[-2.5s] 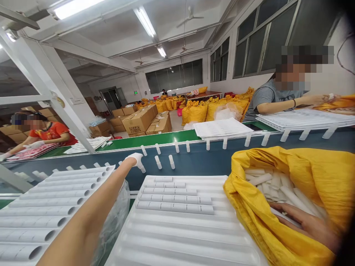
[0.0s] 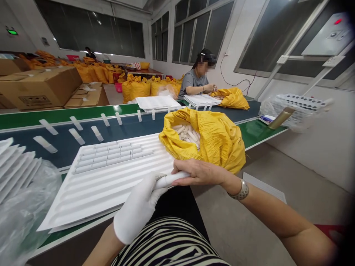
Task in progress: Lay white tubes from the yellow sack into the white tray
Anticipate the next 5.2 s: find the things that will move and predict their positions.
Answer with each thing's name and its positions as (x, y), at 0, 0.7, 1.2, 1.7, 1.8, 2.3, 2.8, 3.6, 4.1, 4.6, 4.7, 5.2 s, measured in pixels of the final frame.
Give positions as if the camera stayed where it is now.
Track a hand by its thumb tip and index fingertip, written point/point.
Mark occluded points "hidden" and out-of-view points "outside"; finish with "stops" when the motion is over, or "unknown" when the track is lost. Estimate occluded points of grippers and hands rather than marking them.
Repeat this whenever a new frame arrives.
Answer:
white plastic tube: (176, 178) (164, 174) (126, 133) (116, 134) stops
white plastic tube: hidden hidden hidden hidden hidden (201, 121) (172, 119) (154, 139) (127, 106) (129, 116) stops
white plastic tube: hidden hidden hidden hidden hidden hidden hidden hidden hidden hidden (190, 147) (182, 145)
silver-rimmed white cap: hidden hidden (147, 153) (147, 153) (147, 153) (149, 150) (157, 147) (154, 161) hidden hidden hidden hidden
left hand: (166, 183)/(170, 180) (163, 175)/(166, 177) (134, 124)/(132, 126) (138, 139)/(138, 137) (147, 151)/(147, 151) (152, 148)/(151, 152) (164, 144)/(165, 149) (155, 162)/(158, 159) (140, 127)/(138, 129) unknown
right hand: (173, 184)/(175, 178) (154, 174)/(159, 168) (185, 145)/(187, 149) unknown

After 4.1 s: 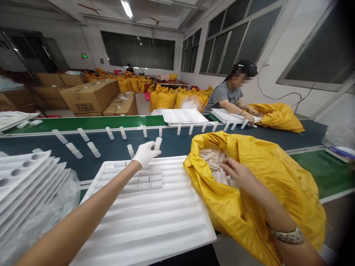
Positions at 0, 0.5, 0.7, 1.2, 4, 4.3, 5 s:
white plastic tube: hidden hidden (219, 177) (210, 176) (118, 153) stops
white plastic tube: hidden hidden hidden hidden (226, 170) (214, 177) (178, 213)
silver-rimmed white cap: hidden hidden hidden hidden (157, 172) (163, 173) (162, 212)
right hand: (219, 167)/(218, 169) (212, 183)/(211, 187) (216, 177)/(215, 175) (227, 188)/(223, 176) (224, 176)/(223, 163) (216, 185)/(214, 175) (182, 229)/(167, 208)

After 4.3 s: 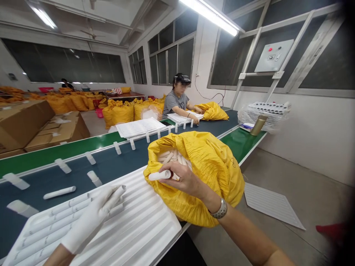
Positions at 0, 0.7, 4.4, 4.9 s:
white plastic tube: (160, 176) (133, 225) hidden hidden
white plastic tube: hidden hidden (173, 161) (176, 174)
silver-rimmed white cap: (118, 193) (116, 234) hidden hidden
left hand: (123, 191)/(126, 192) (124, 228)/(128, 222) (53, 192)/(55, 186) (123, 198)/(119, 204)
right hand: (161, 182)/(161, 174) (137, 238)/(120, 226) (176, 168)/(175, 163) (173, 177)/(169, 172)

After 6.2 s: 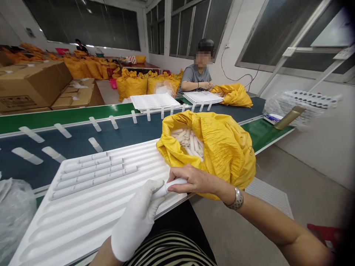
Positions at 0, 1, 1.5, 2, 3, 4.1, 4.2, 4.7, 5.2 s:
white plastic tube: (174, 185) (124, 137) (117, 138) stops
white plastic tube: hidden hidden (186, 145) (191, 140) (170, 174) (125, 138) (120, 139) stops
white plastic tube: hidden hidden hidden hidden hidden hidden (191, 143) (184, 146) (166, 162)
silver-rimmed white cap: hidden hidden (115, 161) (125, 165) (158, 179) hidden hidden hidden hidden
silver-rimmed white cap: hidden hidden hidden hidden (131, 170) (131, 170) (131, 170) (133, 168) (151, 169)
left hand: (160, 195)/(164, 187) (132, 136)/(129, 135) (120, 159)/(121, 163) unknown
right hand: (167, 192)/(172, 187) (188, 153)/(186, 148) (187, 150)/(184, 145) (188, 146)/(187, 140) (171, 175)/(172, 174) (191, 151)/(188, 142) (191, 150)/(189, 138) (188, 152)/(182, 144) (172, 168)/(167, 163)

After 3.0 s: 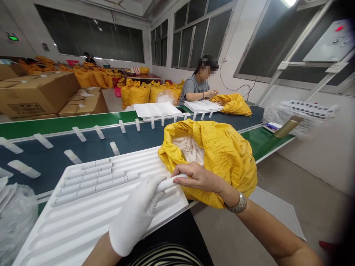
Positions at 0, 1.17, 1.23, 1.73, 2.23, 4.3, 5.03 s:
white plastic tube: (172, 181) (129, 143) (74, 155) stops
white plastic tube: hidden hidden (192, 151) (186, 156) (170, 171) (99, 146) (99, 146)
white plastic tube: hidden hidden hidden hidden hidden (190, 149) (163, 162)
silver-rimmed white cap: (132, 177) (132, 177) (132, 177) (136, 175) (153, 176) hidden hidden
left hand: (163, 190)/(169, 183) (130, 143)/(127, 141) (130, 151)/(128, 150) (138, 172)/(134, 179) (158, 176)/(161, 175) unknown
right hand: (173, 182)/(174, 182) (192, 158)/(190, 150) (192, 158)/(190, 146) (189, 160)/(184, 152) (174, 175)/(169, 170) (187, 152)/(185, 150) (166, 167)/(163, 162)

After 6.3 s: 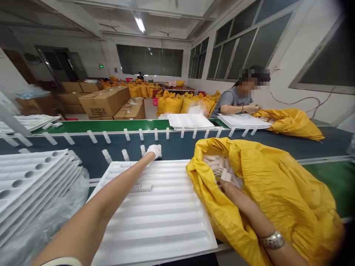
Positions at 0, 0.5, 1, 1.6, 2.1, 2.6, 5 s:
white plastic tube: (164, 168) (152, 153) (152, 153) (152, 153) (152, 153) (152, 153) hidden
white plastic tube: hidden (216, 180) (210, 181) (192, 199) (196, 204) (195, 220) hidden
silver-rimmed white cap: (145, 188) (145, 188) (163, 186) (177, 202) (177, 208) (179, 224) hidden

